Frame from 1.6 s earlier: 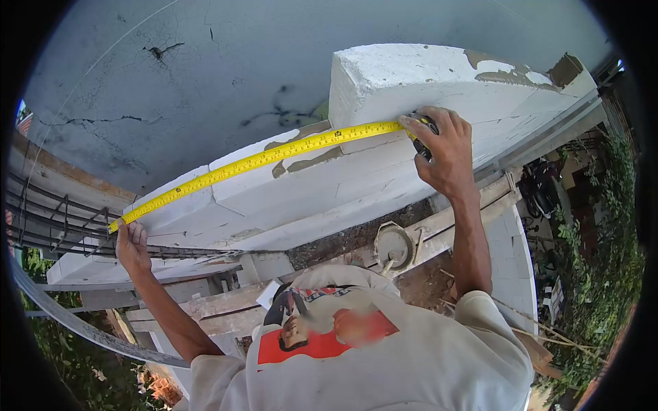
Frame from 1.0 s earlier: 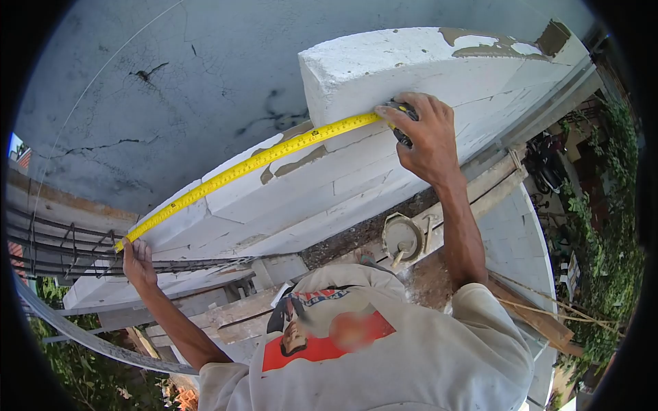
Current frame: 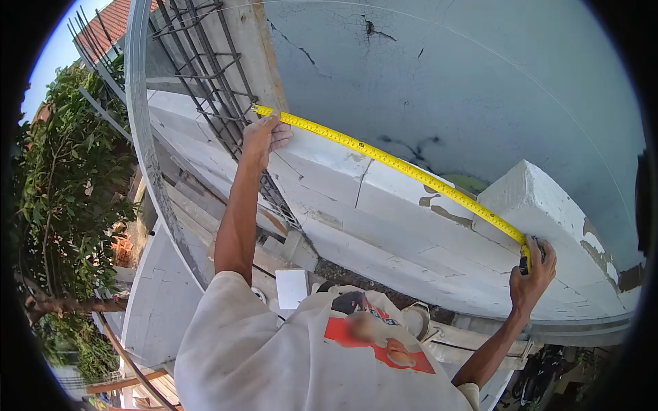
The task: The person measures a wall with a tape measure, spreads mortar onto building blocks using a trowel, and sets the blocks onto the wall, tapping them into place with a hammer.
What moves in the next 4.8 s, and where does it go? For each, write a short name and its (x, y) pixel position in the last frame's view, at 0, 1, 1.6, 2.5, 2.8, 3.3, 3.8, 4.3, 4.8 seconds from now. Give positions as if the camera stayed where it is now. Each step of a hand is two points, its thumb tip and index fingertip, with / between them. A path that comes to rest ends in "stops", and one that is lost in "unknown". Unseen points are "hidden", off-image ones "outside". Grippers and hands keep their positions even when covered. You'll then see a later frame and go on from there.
yellow tape measure: (526, 258) (539, 256) (517, 258) (415, 302) (390, 302) (374, 303) (289, 255) (266, 257) hidden
left hand: (277, 112)/(282, 120) (288, 107)/(291, 113) (288, 99)/(293, 109) (302, 229)/(307, 235) (353, 284)/(352, 289) (343, 328)/(325, 322) (324, 316)/(313, 316) (322, 315)/(312, 317) (339, 308)/(331, 302)
right hand: (524, 270)/(530, 238) (527, 272)/(537, 242) (527, 272)/(535, 241) (423, 319)/(422, 296) (397, 315)/(390, 296) (369, 298)/(369, 291) (289, 256)/(294, 253) (280, 263)/(281, 260) (401, 305)/(399, 302)

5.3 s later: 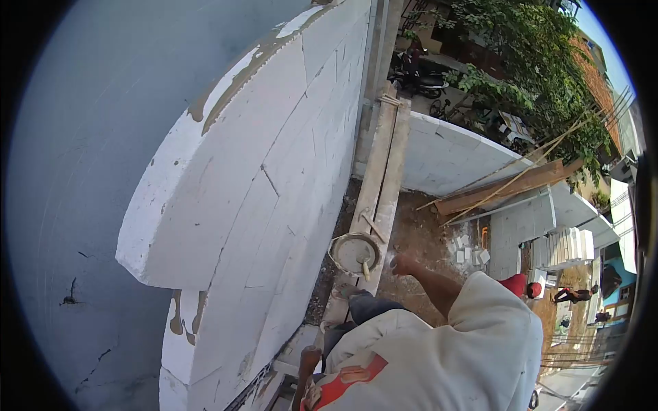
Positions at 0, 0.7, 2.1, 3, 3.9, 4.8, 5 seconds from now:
left hand: (317, 349)/(316, 350) (331, 311)/(328, 309) (302, 333)/(300, 329) (300, 341)/(294, 336) (308, 328)/(306, 324) (306, 325)/(303, 321) (323, 316)/(323, 310)
right hand: (394, 275)/(392, 268) (416, 299)/(417, 291) (401, 326)/(404, 320) (452, 327)/(450, 332) (455, 360)/(449, 346) (397, 334)/(398, 327) (400, 349)/(399, 347)

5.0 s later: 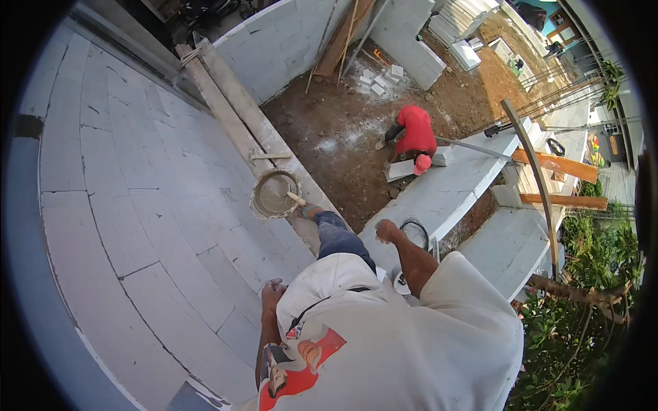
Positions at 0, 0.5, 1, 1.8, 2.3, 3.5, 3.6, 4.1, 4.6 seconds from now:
white building block: (402, 170) (402, 170) (402, 170) (402, 170) (402, 170) (263, 139) (265, 142) (248, 153) (236, 197)
left hand: (282, 287)/(279, 281) (290, 302)/(290, 301) (301, 305)/(300, 305) (312, 304)/(310, 307) (308, 308)/(307, 308) (249, 180)/(234, 178) (253, 171)/(235, 166) (245, 159)/(228, 150) (225, 216)/(207, 202)
right hand: (378, 236)/(375, 235) (351, 207)/(348, 202) (330, 207)/(325, 199) (336, 209)/(327, 198) (348, 226)/(347, 219) (275, 133)/(257, 121) (277, 133)/(257, 126) (274, 141)/(258, 130) (274, 184)/(252, 171)

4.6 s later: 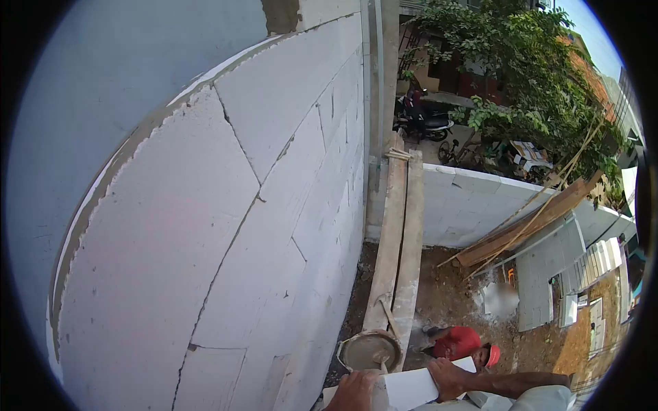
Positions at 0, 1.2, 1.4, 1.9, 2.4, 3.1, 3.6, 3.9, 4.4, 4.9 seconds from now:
white building block: (403, 388) hidden hidden hidden hidden hidden (42, 114) (65, 99) (97, 78) (50, 87)
right hand: (434, 396)/(426, 369) outside (441, 398)/(418, 397) (343, 78)/(330, 180) outside/(171, 13) outside outside outside (277, 2)/outside (304, 60)/(315, 55)

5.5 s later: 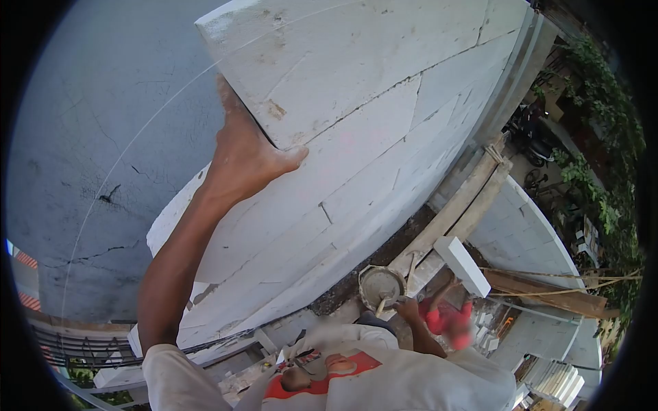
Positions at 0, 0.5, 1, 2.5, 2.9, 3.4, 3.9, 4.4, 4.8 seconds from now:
white building block: (339, 57) (354, 40) (354, 40) (354, 40) (354, 40) (354, 40) (354, 40) (365, 23) (378, 27)
claw hammer with wooden handle: (412, 267) (412, 267) (412, 267) (412, 267) (410, 266) (413, 273) (432, 266) (499, 236) (536, 10)
left hand: (305, 155)/(251, 85) (279, 245)/(223, 214) (280, 361)/(274, 355) (314, 355)/(307, 338) (332, 343)/(326, 329) (331, 346)/(325, 333) unknown
right hand: (392, 303)/(398, 298) (396, 300)/(397, 300) (344, 320)/(339, 315) (398, 345)/(400, 342) (415, 287)/(419, 281) (414, 296)/(421, 296) unknown

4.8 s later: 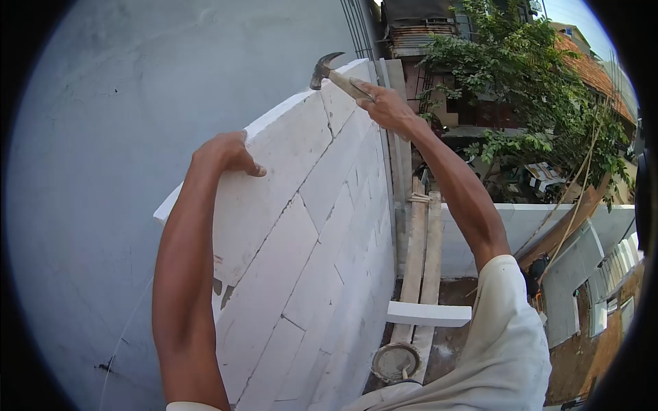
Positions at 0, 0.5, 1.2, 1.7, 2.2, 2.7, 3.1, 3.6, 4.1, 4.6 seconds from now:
white building block: (257, 175) (258, 181) (258, 176) (256, 177) (202, 217) (202, 217) (217, 215) (217, 215) (213, 217) (213, 224)
claw hammer with wooden handle: (344, 83) (318, 77) (309, 56) (308, 74) (313, 35) (284, 64) (269, 60) (261, 71) (204, 100) (178, 225)
left hand: (258, 174)/(241, 147) (250, 175)/(242, 136) (251, 177)/(242, 137) (250, 176)/(242, 138) (230, 223)/(202, 203) (230, 296)/(197, 287) (215, 257)/(179, 240) (217, 259)/(177, 240) (218, 267)/(172, 241) (218, 271)/(171, 243)
right hand: (360, 101)/(358, 81) (332, 75)/(323, 65) (325, 61)/(318, 51) (327, 70)/(316, 60) (322, 54)/(316, 36) (293, 86)/(285, 63) (274, 89)/(269, 64) (261, 98)/(255, 75) (170, 164)/(137, 135) (169, 216)/(138, 230)

